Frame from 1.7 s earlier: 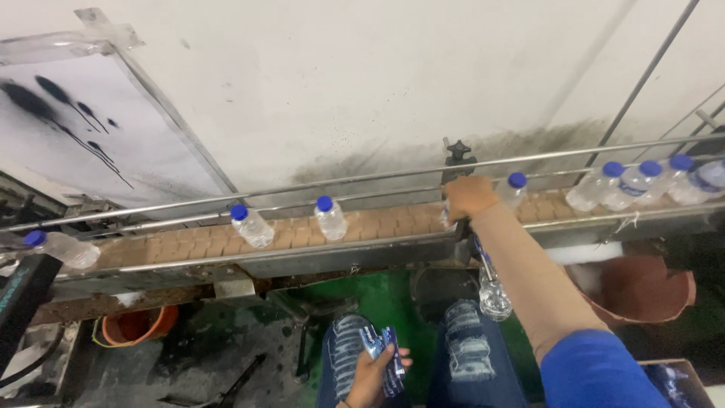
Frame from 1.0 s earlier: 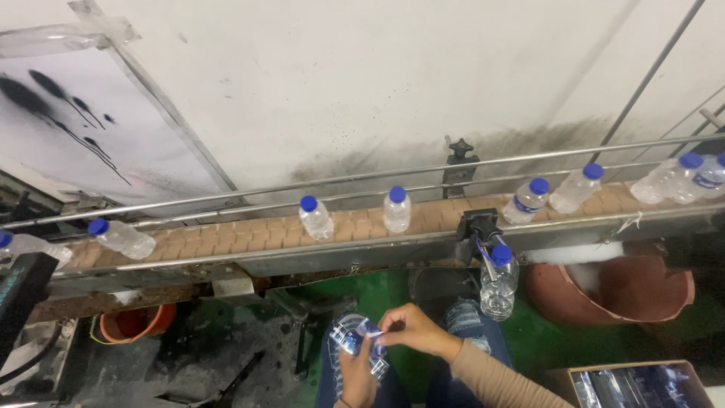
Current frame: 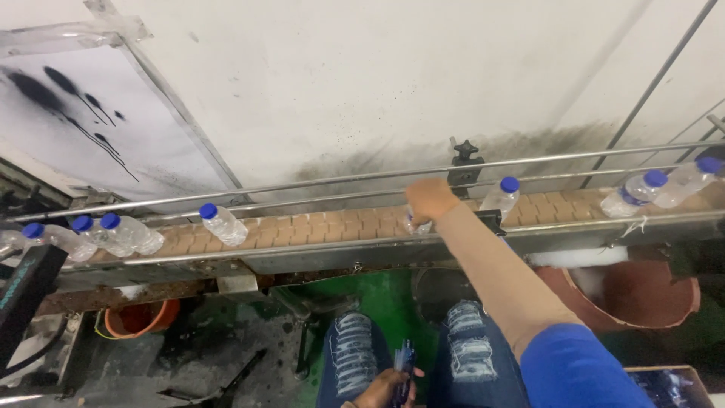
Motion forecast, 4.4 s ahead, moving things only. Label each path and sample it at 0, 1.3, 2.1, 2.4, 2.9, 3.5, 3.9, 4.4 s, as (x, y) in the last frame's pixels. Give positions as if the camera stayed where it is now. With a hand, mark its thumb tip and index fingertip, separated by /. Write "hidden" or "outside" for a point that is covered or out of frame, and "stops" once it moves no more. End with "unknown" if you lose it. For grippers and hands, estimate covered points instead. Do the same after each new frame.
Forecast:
stack of blue label sleeves: (404, 369) (401, 364) (399, 360) (376, 330) (386, 334) (397, 341) (359, 330) (389, 340)
blue label sleeve: (415, 213) (678, 214) (678, 214) (678, 214) (678, 214) hidden hidden hidden
blue label sleeve: hidden hidden hidden hidden (402, 248) (447, 209) (497, 211) (497, 211)
blue label sleeve: hidden hidden hidden hidden hidden hidden (376, 325) (426, 196)
left hand: (407, 373)/(420, 374) (413, 376)/(412, 371) (412, 369)/(412, 370) (394, 330)/(395, 325) (385, 324)/(404, 325) (414, 347)/(414, 348) (381, 326)/(377, 325) (391, 337)/(405, 327)
right hand: (411, 231)/(419, 213) (437, 225)/(445, 228) (437, 224)/(446, 228) (393, 320)/(390, 281) (402, 245)/(401, 251) (451, 222)/(443, 199) (382, 336)/(383, 318) (415, 197)/(418, 194)

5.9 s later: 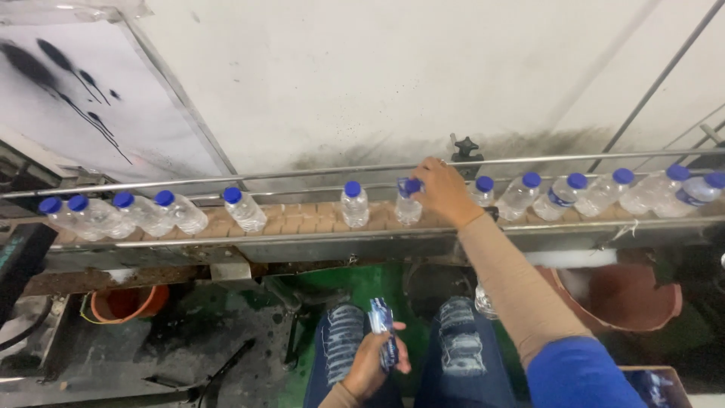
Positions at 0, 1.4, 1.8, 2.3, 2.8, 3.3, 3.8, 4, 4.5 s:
stack of blue label sleeves: (384, 330) (375, 327) (377, 326) (346, 318) (382, 330) (369, 326) (376, 325) (387, 337) (385, 351)
blue label sleeve: (409, 187) (555, 198) (555, 198) (555, 198) (555, 198) hidden hidden hidden hidden
blue label sleeve: hidden (375, 189) (411, 207) (625, 192) stops
blue label sleeve: hidden hidden hidden (367, 307) (407, 197) (525, 198) stops
blue label sleeve: hidden hidden hidden hidden hidden hidden (426, 239) (476, 174) (507, 189)
left hand: (388, 330)/(404, 327) (383, 331)/(393, 321) (393, 329)/(394, 331) (365, 317)/(365, 313) (389, 330)/(397, 323) (383, 320)/(380, 316) (373, 315)/(390, 313) (391, 328)/(401, 337) (392, 349)/(401, 352)
right hand: (410, 196)/(413, 179) (371, 194)/(363, 167) (413, 225)/(400, 188) (371, 313)/(371, 317) (410, 206)/(391, 177) (417, 214)/(415, 190) (407, 260)/(407, 261) (457, 187)/(459, 189) (498, 196)/(499, 196)

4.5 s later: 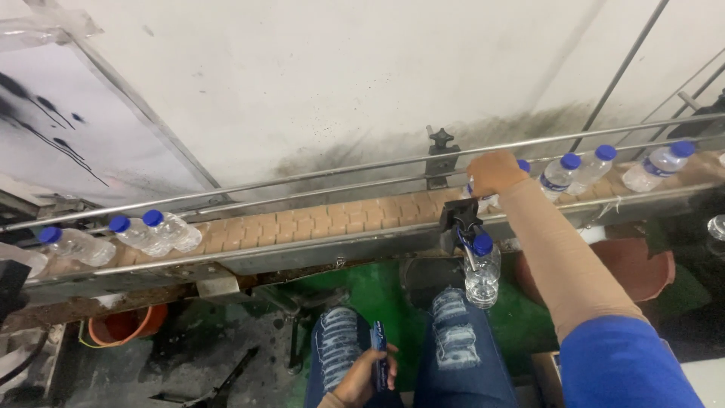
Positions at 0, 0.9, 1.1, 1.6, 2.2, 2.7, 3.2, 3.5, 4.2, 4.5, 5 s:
stack of blue label sleeves: (379, 352) (380, 358) (383, 359) (381, 357) (344, 325) (351, 329) (402, 363) (395, 355) (357, 329) (344, 329) (382, 342)
blue label sleeve: (473, 187) (558, 201) (558, 201) (558, 201) (558, 201) hidden hidden hidden hidden hidden hidden
blue label sleeve: hidden hidden hidden hidden (353, 318) (357, 297) (444, 185) (475, 189) (549, 181) stops
blue label sleeve: hidden hidden hidden hidden hidden hidden hidden hidden (363, 315) (360, 319) (358, 193)
left hand: (386, 350)/(396, 351) (390, 359)/(390, 356) (392, 360)/(393, 358) (391, 358)/(392, 356) (364, 316)/(363, 311) (360, 319)/(365, 313) (414, 375)/(420, 374) (402, 361)/(414, 355) (372, 326)/(375, 325) (361, 323)/(365, 327) (387, 340)/(398, 334)
right hand: (478, 186)/(479, 186) (416, 213)/(421, 202) (415, 213)/(421, 199) (423, 209)/(422, 201) (357, 321)/(360, 318) (370, 281)/(365, 289) (450, 192)/(441, 172) (471, 190)/(486, 191) (376, 325)/(371, 319) (373, 319)/(370, 314) (367, 196)/(365, 182)

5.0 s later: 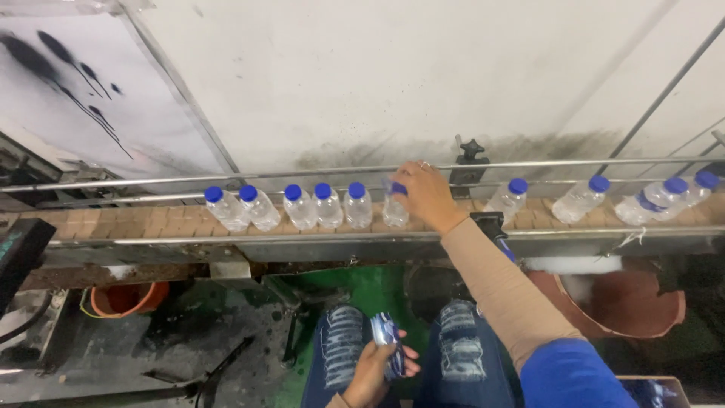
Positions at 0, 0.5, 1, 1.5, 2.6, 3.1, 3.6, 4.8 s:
stack of blue label sleeves: (389, 342) (377, 337) (348, 328) (388, 340) (394, 341) (398, 359) (387, 364) (378, 359)
blue label sleeve: (397, 188) (438, 207) (711, 190) (711, 190) (711, 190) (711, 190) (711, 190) hidden
blue label sleeve: hidden hidden (378, 322) (441, 197) (645, 197) (645, 197) (645, 197) hidden
blue label sleeve: hidden hidden hidden hidden (454, 232) (529, 184) (563, 202) (698, 207)
left hand: (394, 340)/(404, 336) (389, 332)/(387, 327) (369, 321)/(370, 323) (395, 338)/(402, 331) (403, 333)/(414, 330) (409, 351)/(413, 365) (395, 356)/(401, 369) (387, 349)/(396, 354)
right hand: (391, 195)/(390, 181) (423, 215)/(423, 175) (380, 326)/(380, 328) (436, 207)/(428, 175) (453, 234)/(449, 234) (519, 189)/(523, 178) (556, 206)/(560, 186) (442, 222)/(448, 205)

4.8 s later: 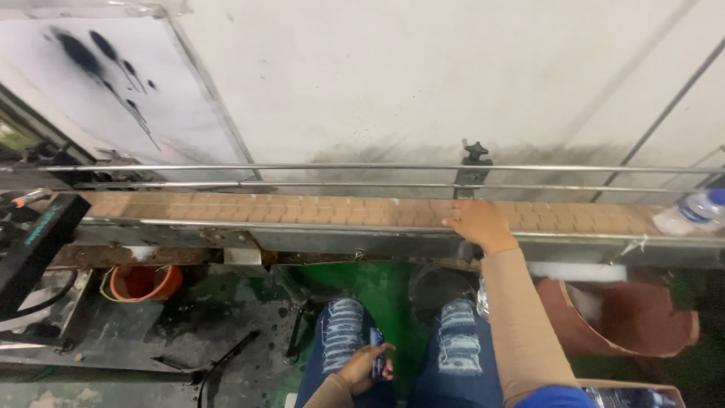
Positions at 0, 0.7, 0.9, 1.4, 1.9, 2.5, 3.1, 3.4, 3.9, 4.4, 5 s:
right hand: (444, 220)/(452, 205) (445, 218)/(449, 203) (445, 217)/(451, 202) (445, 217)/(450, 203) (445, 218)/(452, 200) (444, 217)/(451, 201) (446, 217)/(451, 201) (445, 218)/(451, 201) (446, 219)/(453, 194) (446, 217)/(463, 170) (445, 216)/(461, 184)

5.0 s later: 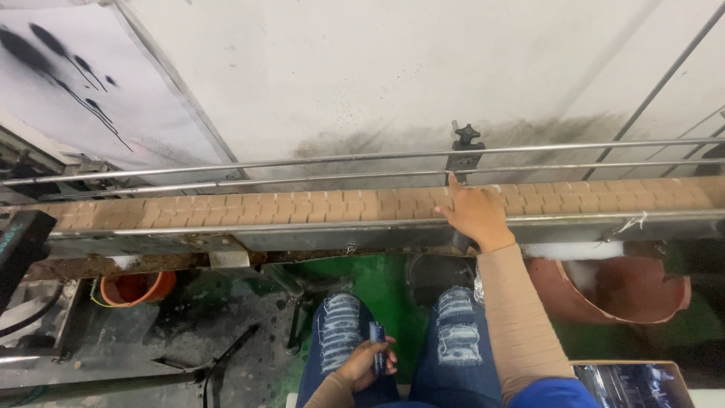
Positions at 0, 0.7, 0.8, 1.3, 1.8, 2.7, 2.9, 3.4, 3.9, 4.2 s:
left hand: (388, 344)/(394, 342) (388, 343)/(395, 341) (388, 343)/(395, 342) (388, 344)/(395, 341) (379, 341)/(395, 339) (399, 355)/(396, 351) (396, 349)/(394, 348) (396, 349)/(396, 349) (392, 341)/(390, 342) (386, 334)/(387, 329)
right hand: (437, 208)/(451, 173) (438, 212)/(438, 174) (438, 210)/(447, 163) (438, 209)/(446, 161) (438, 208)/(452, 211) (440, 207)/(448, 198) (440, 208)/(448, 198) (440, 207)/(447, 197) (448, 200)/(443, 190) (377, 337)/(384, 309)

